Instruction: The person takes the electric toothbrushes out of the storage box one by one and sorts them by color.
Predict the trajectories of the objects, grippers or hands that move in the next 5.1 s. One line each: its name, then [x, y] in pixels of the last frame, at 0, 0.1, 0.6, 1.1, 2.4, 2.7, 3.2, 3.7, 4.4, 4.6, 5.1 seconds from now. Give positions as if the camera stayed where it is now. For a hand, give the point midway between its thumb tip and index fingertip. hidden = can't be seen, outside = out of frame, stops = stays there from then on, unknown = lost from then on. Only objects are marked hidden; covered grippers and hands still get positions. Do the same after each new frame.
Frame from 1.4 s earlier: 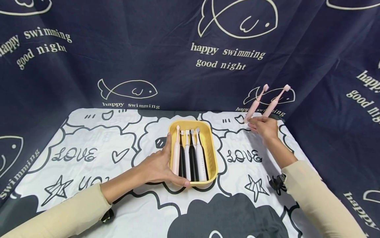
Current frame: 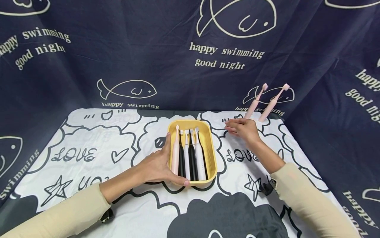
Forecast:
right hand: [231, 121] [230, 121] [224, 119] [218, 118] [210, 115] [206, 117] [202, 118] [196, 121] [191, 125] [189, 126] [183, 130]

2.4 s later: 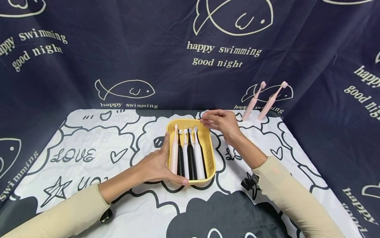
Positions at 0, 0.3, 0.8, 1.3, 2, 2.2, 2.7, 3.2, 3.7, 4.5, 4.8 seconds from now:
right hand: [208, 114] [204, 116] [200, 117] [194, 120] [189, 124] [187, 125] [182, 129] [179, 130] [177, 131] [174, 134] [175, 135]

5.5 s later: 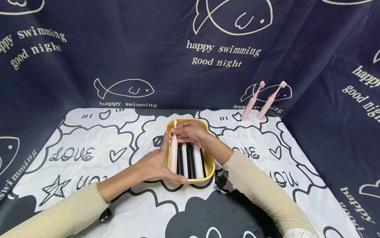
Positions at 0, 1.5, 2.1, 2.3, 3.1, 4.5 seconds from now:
pink electric toothbrush: [174, 147] [184, 139] [190, 136] [194, 133] [205, 126] [220, 107]
right hand: [174, 130] [189, 118] [197, 115] [200, 112] [213, 104] [231, 88]

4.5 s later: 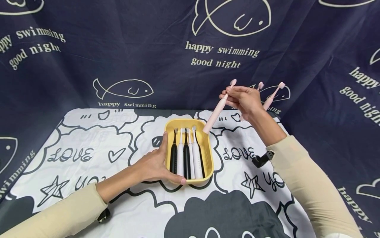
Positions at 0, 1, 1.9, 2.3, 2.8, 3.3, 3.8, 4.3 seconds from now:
pink electric toothbrush: [219, 108] [227, 104] [229, 105] [230, 103] stops
right hand: [230, 88] [237, 86] [237, 89] [238, 88] [237, 88] [236, 91] [237, 92] [240, 95]

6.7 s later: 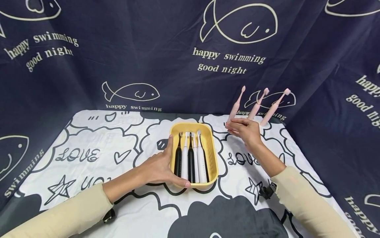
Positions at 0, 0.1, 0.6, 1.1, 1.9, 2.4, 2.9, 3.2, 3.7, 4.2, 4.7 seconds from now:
right hand: [233, 121] [231, 121] [227, 122] [221, 121] [211, 123] [205, 128] [199, 136] [197, 137] [194, 138] [194, 137] [195, 136]

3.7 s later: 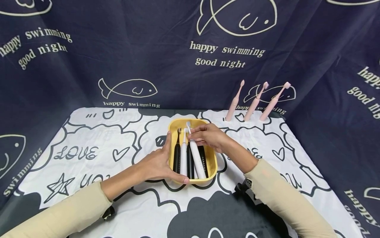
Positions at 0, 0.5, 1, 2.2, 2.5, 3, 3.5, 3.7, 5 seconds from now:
white electric toothbrush: [195, 151] [195, 149] [196, 149] [204, 143] [207, 140] [214, 134] [221, 129] [225, 127] [247, 124]
right hand: [192, 135] [192, 134] [194, 132] [205, 124] [209, 121] [217, 114] [226, 110] [230, 108] [254, 107]

